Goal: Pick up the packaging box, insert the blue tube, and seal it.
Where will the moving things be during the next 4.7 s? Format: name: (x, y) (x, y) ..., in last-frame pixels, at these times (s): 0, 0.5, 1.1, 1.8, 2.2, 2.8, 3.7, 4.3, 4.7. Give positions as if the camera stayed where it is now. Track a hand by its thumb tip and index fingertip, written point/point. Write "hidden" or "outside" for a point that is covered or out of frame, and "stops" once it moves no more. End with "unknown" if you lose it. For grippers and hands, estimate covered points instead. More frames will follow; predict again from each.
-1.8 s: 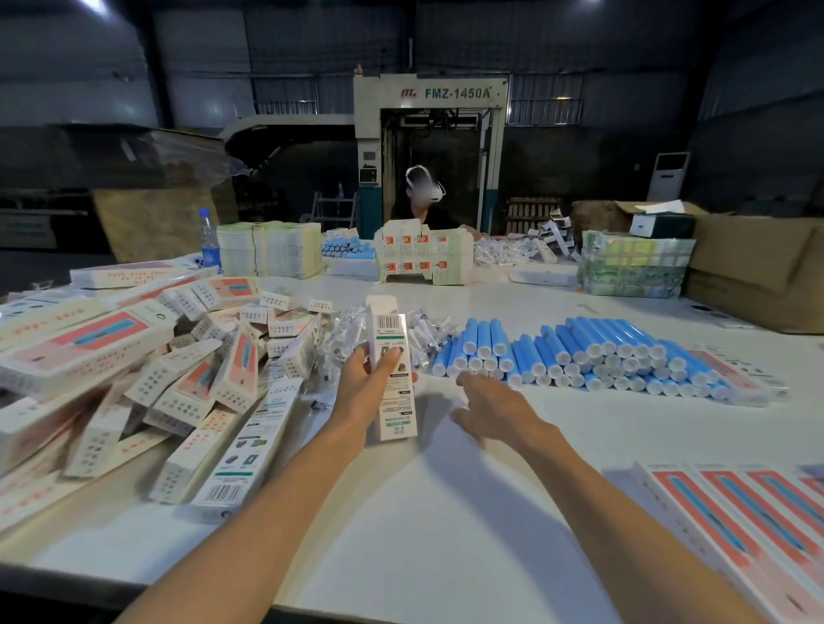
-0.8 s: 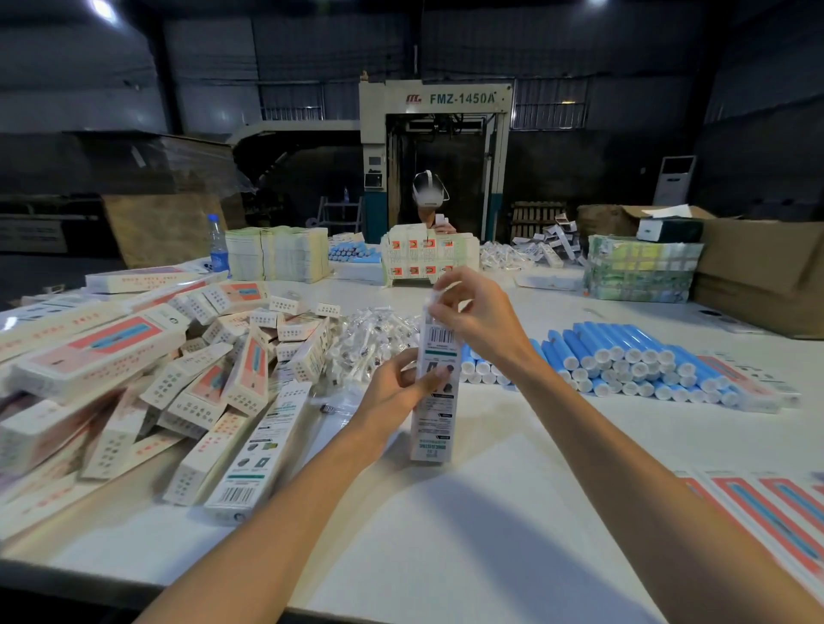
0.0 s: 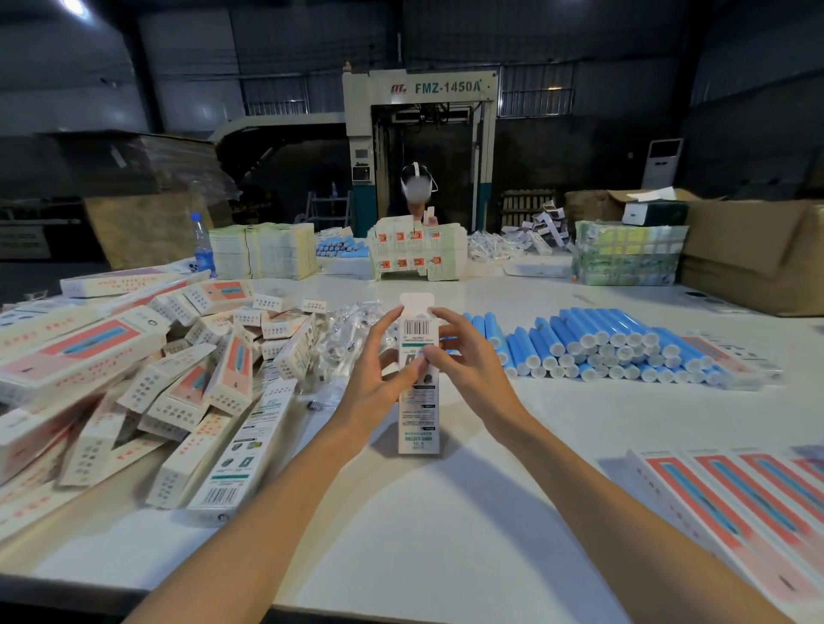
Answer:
white and pink packaging box: (418, 383) (419, 386) (423, 397) (424, 402) (425, 404) (422, 401) (422, 397) (544, 394) outside
left hand: (425, 354)/(404, 307) (433, 357)/(411, 315) (436, 366)/(421, 321) (437, 373)/(421, 330) (441, 373)/(425, 325) (440, 371)/(408, 316) (432, 365)/(415, 324) (507, 359)/(486, 311) (530, 403)/(550, 381)
right hand: (427, 345)/(429, 311) (434, 318)/(427, 327) (452, 315)/(442, 310) (444, 313)/(432, 316) (446, 328)/(441, 329) (450, 332)/(450, 340) (437, 335)/(427, 321) (516, 343)/(505, 323) (770, 438)/(776, 421)

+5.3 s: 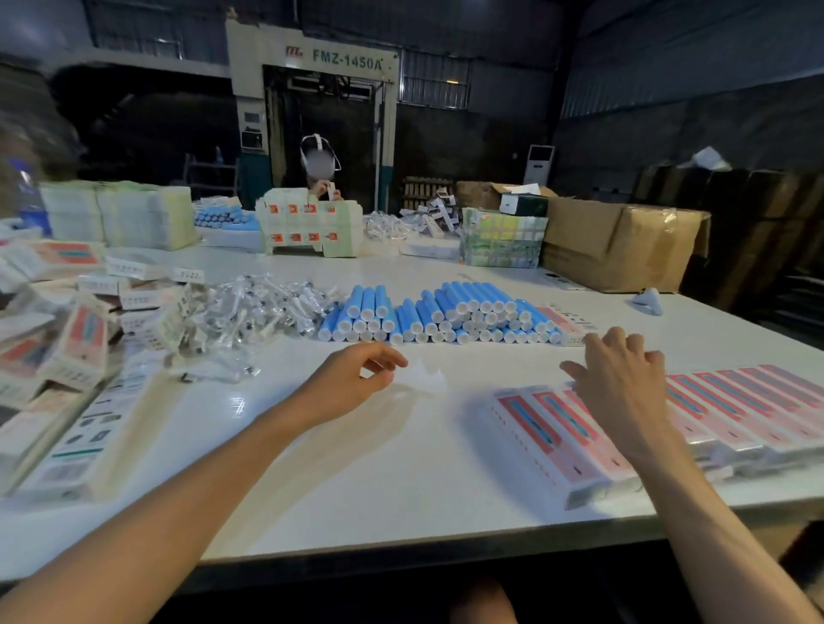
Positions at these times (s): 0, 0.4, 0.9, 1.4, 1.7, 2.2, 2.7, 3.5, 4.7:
white and pink packaging box: (97, 427) (97, 427) (20, 444) (255, 347) (282, 346) (273, 343) (270, 343) (266, 350) (221, 333)
blue tube: hidden hidden hidden hidden hidden (388, 317) (366, 210) (293, 277) hidden
left hand: (390, 373)/(403, 367) (315, 362)/(313, 351) (149, 394)/(114, 388) (292, 308)/(258, 296) (302, 304)/(288, 305) (293, 302)/(290, 299) (287, 300)/(290, 298) (290, 299)/(288, 304) (230, 291)/(224, 290)
right hand: (567, 361)/(588, 349) (352, 316)/(341, 313) (330, 363)/(312, 359) (347, 333)/(335, 330) (387, 289)/(386, 291) (384, 300)/(387, 300) (367, 214)/(353, 222) (292, 285)/(295, 261) (289, 355)/(293, 344)

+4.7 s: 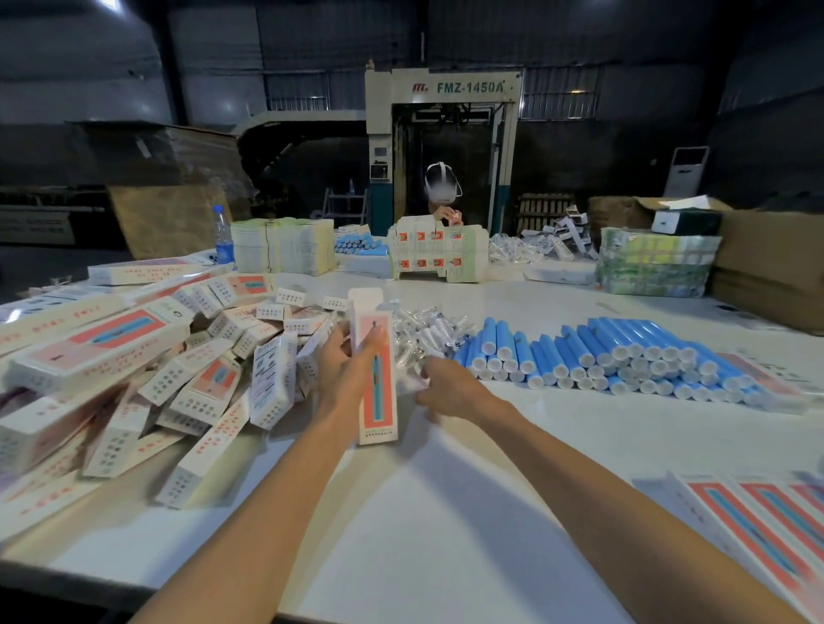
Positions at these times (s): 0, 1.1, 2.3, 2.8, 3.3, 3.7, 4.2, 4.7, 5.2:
white and pink packaging box: (375, 376) (442, 400) (448, 409) (448, 415) (447, 421) (447, 420) (445, 420) (439, 424) (456, 413)
small plastic-wrapped white part: (412, 382) (448, 315) hidden hidden hidden hidden hidden hidden hidden
left hand: (376, 326)/(370, 325) (455, 347)/(443, 334) (460, 352)/(444, 328) (465, 359)/(451, 331) (469, 364)/(454, 334) (470, 364)/(453, 335) (471, 362)/(451, 318) (442, 345)/(438, 334) (434, 349)/(418, 356)
right hand: (424, 392)/(427, 380) (445, 312)/(435, 308) (479, 323)/(466, 334) (479, 326)/(468, 323) (478, 326)/(467, 329) (473, 331)/(466, 333) (475, 336)/(466, 335) (454, 340)/(447, 336) (449, 349)/(455, 326)

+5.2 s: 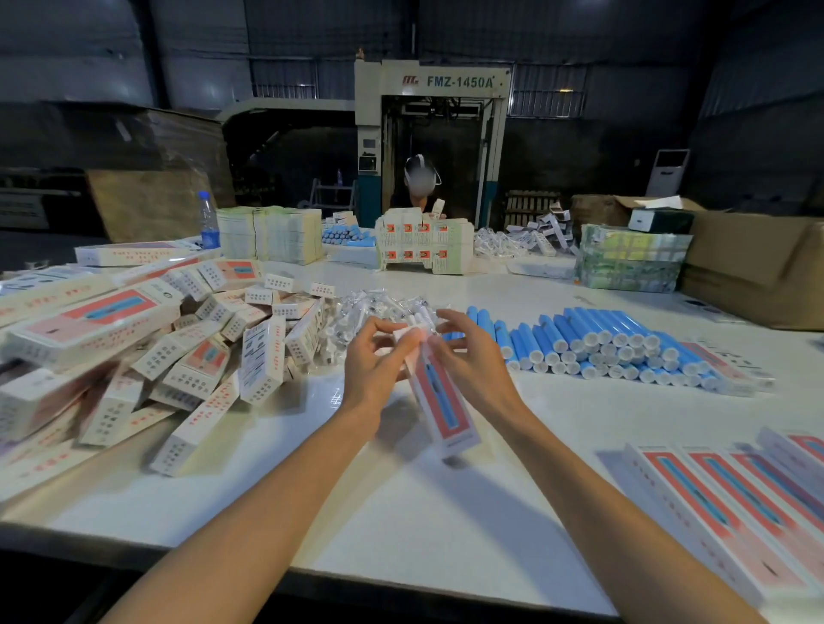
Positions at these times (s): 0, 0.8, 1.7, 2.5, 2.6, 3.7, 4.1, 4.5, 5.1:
white and pink packaging box: (436, 390) (755, 447) (794, 468) stops
white and pink packaging box: (305, 332) (305, 332) (305, 332) (303, 324) (307, 318) (451, 337) (442, 342) (446, 349) (451, 353)
blue tube: hidden hidden hidden hidden hidden hidden hidden (482, 333) (492, 243)
left hand: (417, 330)/(402, 337) (497, 406)/(510, 397) (490, 402)/(509, 405) (339, 319)/(309, 302) (330, 318)/(294, 305) (450, 344)/(446, 337) (441, 354)/(439, 337) (446, 354)/(440, 343) (460, 362)/(445, 340)
right hand: (430, 330)/(437, 310) (680, 431)/(677, 399) (719, 427)/(733, 409) (464, 384)/(448, 381) (465, 386)/(448, 381) (483, 319)/(490, 307) (484, 329)/(486, 317) (486, 327)/(490, 316) (471, 254)/(530, 198)

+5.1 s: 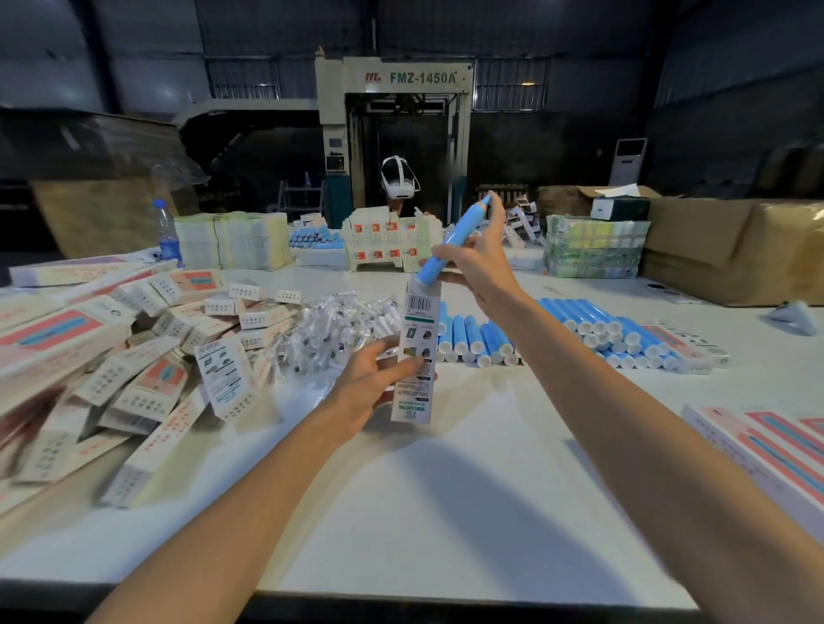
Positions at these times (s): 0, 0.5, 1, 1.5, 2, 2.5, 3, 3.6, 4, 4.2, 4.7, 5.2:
white and pink packaging box: (417, 354) (393, 350) (313, 330) (327, 331) (398, 345) (434, 370) (425, 365) (433, 377) (433, 385) (435, 388) (437, 398) (435, 396)
blue tube: (453, 241) (408, 273) hidden hidden hidden hidden hidden hidden hidden hidden hidden hidden
small plastic-wrapped white part: hidden hidden hidden (378, 329) (449, 266) (442, 288) hidden hidden hidden hidden hidden hidden
left hand: (427, 362)/(413, 341) (399, 353)/(396, 336) (312, 332)/(314, 334) (328, 333)/(330, 328) (407, 341)/(396, 332) (445, 384)/(430, 363) (436, 373)/(418, 353) (441, 379)/(418, 304) (444, 382)/(423, 313) (445, 388)/(430, 317) (448, 395)/(437, 325) (446, 392)/(428, 321)
right hand: (433, 253)/(488, 194) (405, 284)/(404, 266) (365, 340)/(368, 321) (384, 335)/(380, 329) (465, 264)/(458, 251) (439, 280)/(445, 258) (449, 294)/(449, 282) (434, 337)/(438, 303) (435, 337)/(436, 322) (457, 305)/(456, 314) (458, 312)/(457, 316) (450, 314)/(447, 319)

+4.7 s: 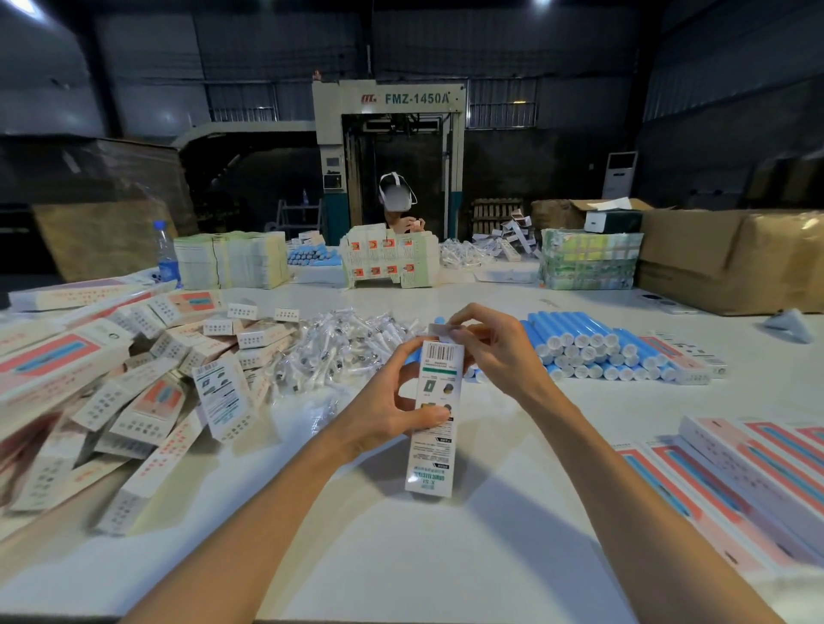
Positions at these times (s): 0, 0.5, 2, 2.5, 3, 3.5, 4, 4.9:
white and pink packaging box: (435, 416) (432, 414) (433, 412) (453, 399) (708, 471) (688, 459) stops
white and pink packaging box: (224, 396) (224, 396) (224, 396) (224, 396) (224, 396) (224, 396) (224, 396) (310, 358)
left hand: (446, 412)/(433, 342) (444, 409)/(425, 338) (444, 406)/(423, 336) (453, 389)/(425, 331) (448, 411)/(461, 391) (438, 417)/(452, 413) (332, 377)/(318, 348) (338, 356)/(289, 328)
right hand: (454, 328)/(453, 332) (447, 330)/(444, 335) (437, 347)/(434, 338) (466, 374)/(443, 364) (673, 457)/(693, 436) (619, 424)/(647, 408) (426, 390)/(416, 397) (434, 348)/(435, 335)

